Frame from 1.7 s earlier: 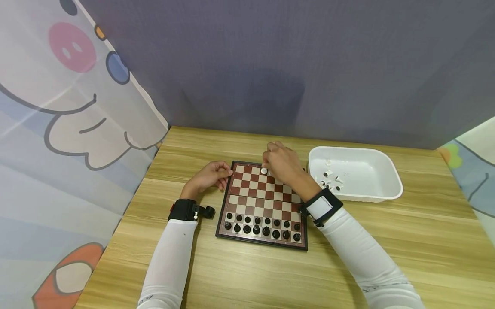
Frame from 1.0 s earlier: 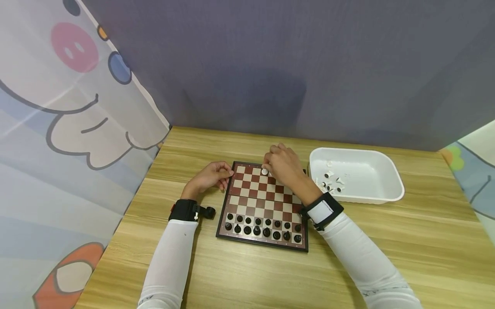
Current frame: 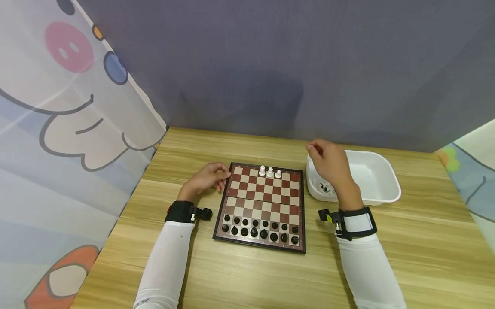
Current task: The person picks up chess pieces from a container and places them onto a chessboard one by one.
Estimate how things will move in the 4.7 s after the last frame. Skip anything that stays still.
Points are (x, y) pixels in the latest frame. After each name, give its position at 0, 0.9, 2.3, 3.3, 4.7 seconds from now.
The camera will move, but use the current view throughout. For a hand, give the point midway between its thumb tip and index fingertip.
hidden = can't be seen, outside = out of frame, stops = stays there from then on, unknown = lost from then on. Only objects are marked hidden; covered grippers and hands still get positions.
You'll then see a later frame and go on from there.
right hand: (310, 146) (338, 153) (329, 166) (331, 164) (330, 157)

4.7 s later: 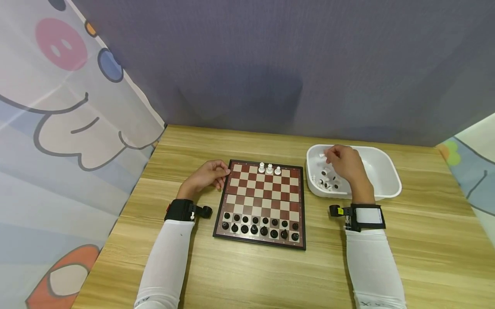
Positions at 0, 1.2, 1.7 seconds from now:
white chess pawn: (322, 155) (304, 156) (286, 158)
right hand: (330, 154) (311, 154) (290, 157)

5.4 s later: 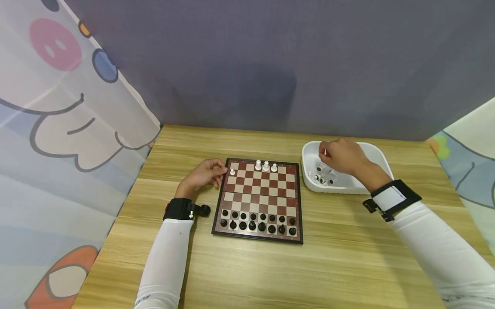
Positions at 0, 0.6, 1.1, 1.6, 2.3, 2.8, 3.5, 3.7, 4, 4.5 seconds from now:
white chess pawn: hidden hidden (330, 170) (325, 163) (320, 159) (316, 162) (306, 164) (299, 163) (290, 161) (270, 164)
right hand: (324, 155) (336, 169) (336, 175) (331, 166) (325, 158) (323, 160) (311, 163) (304, 162) (293, 160) (272, 162)

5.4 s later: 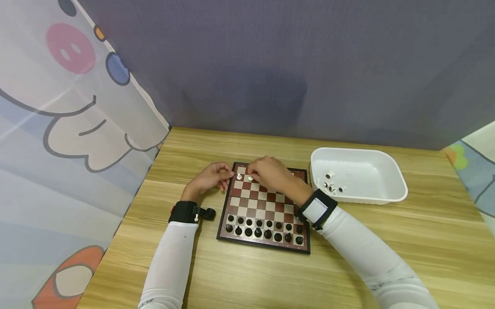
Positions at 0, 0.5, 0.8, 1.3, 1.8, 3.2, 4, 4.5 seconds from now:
right hand: (248, 177) (247, 178) (246, 169) (291, 154) (329, 156) (331, 174) stops

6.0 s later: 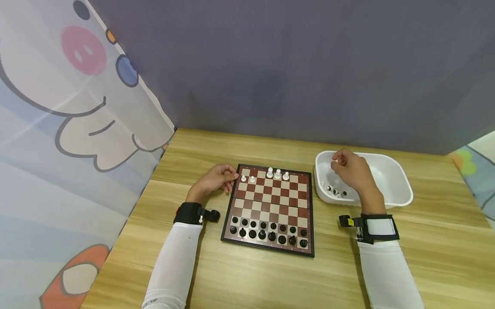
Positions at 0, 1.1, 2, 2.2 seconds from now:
white chess knight: (335, 161) (308, 163) (281, 168) (271, 169)
right hand: (337, 161) (310, 162) (284, 169) (274, 169)

